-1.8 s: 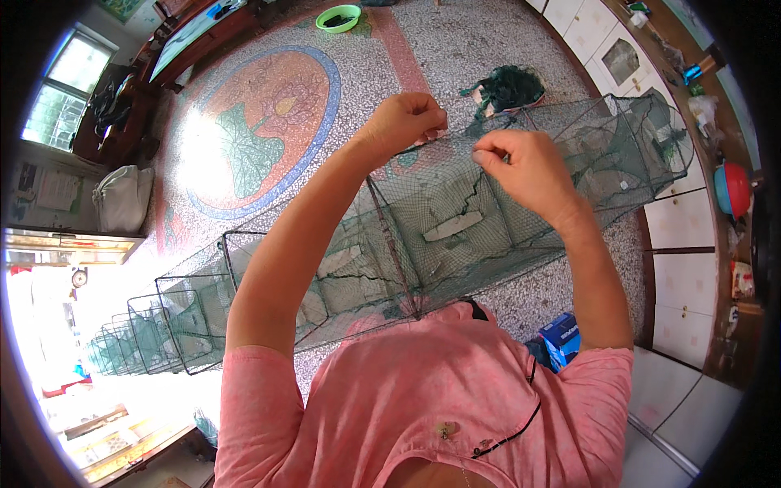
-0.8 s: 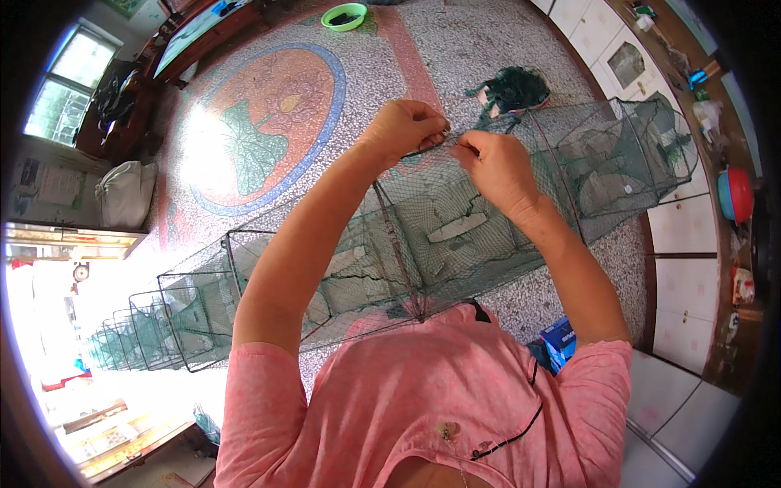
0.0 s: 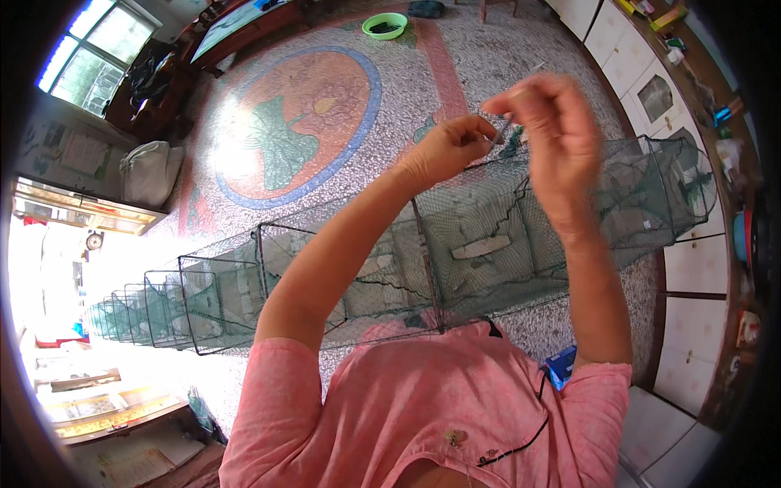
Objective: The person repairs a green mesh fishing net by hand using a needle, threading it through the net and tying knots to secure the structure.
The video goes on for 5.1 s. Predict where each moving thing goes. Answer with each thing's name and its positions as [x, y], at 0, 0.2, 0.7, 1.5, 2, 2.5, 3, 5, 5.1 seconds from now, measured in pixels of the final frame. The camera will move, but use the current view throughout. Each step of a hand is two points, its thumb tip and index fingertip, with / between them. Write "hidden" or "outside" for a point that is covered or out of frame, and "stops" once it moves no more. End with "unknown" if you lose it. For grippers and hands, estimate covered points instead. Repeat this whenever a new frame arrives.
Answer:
slender netting needle: [511, 113] [554, 107] [634, 118] [507, 165] [501, 161] [689, 87] [535, 184] hidden hidden
left hand: [493, 149]/[498, 145] [498, 166]/[501, 164] [497, 144]/[498, 152] [486, 135]/[487, 142] [487, 114]/[492, 123] [513, 157]/[516, 157] [503, 116]/[501, 127] [512, 121]/[510, 130] [512, 119]/[510, 129]
right hand: [520, 99]/[519, 94] [556, 109]/[557, 102] [625, 138]/[621, 137] [511, 174]/[514, 160] [499, 143]/[508, 139] unknown

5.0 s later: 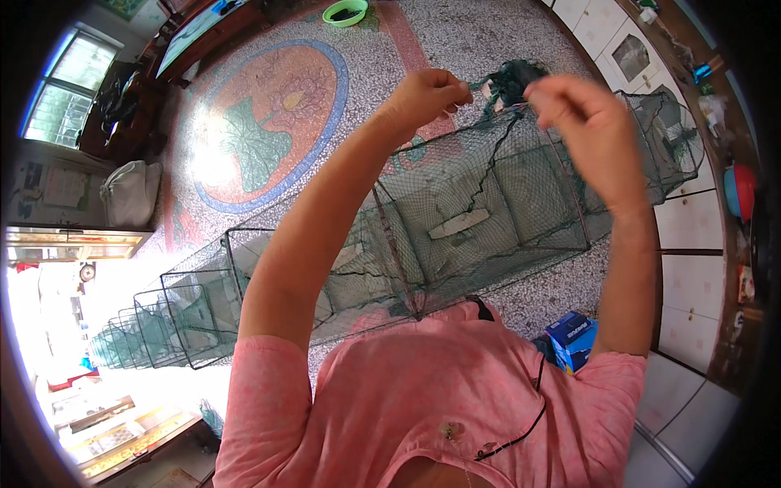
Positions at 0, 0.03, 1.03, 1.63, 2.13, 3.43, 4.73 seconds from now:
slender netting needle: hidden hidden [474, 102] [569, 18] hidden [481, 127] hidden
left hand: [467, 88]/[467, 98] [467, 86]/[467, 97] [464, 85]/[468, 93] [490, 126]/[494, 125] [475, 84]/[476, 93] [476, 106]/[478, 113] [485, 86]/[482, 96]
right hand: [541, 95]/[539, 100] [531, 112]/[532, 116] [478, 113]/[488, 119] unknown

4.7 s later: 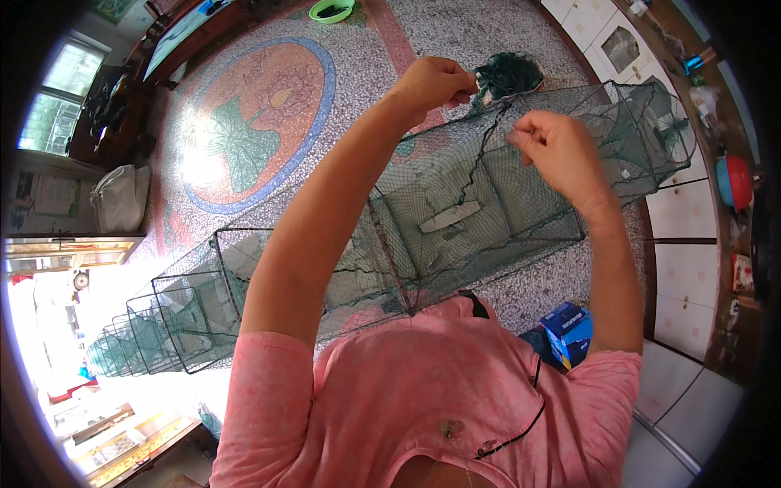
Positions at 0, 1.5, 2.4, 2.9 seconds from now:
left hand: [475, 78]/[473, 88] [450, 68]/[450, 72] [497, 368]/[505, 356] [644, 318]/[645, 314]
right hand: [515, 136]/[521, 136] [623, 28]/[607, 25] [629, 201]/[632, 184] [636, 301]/[637, 294]

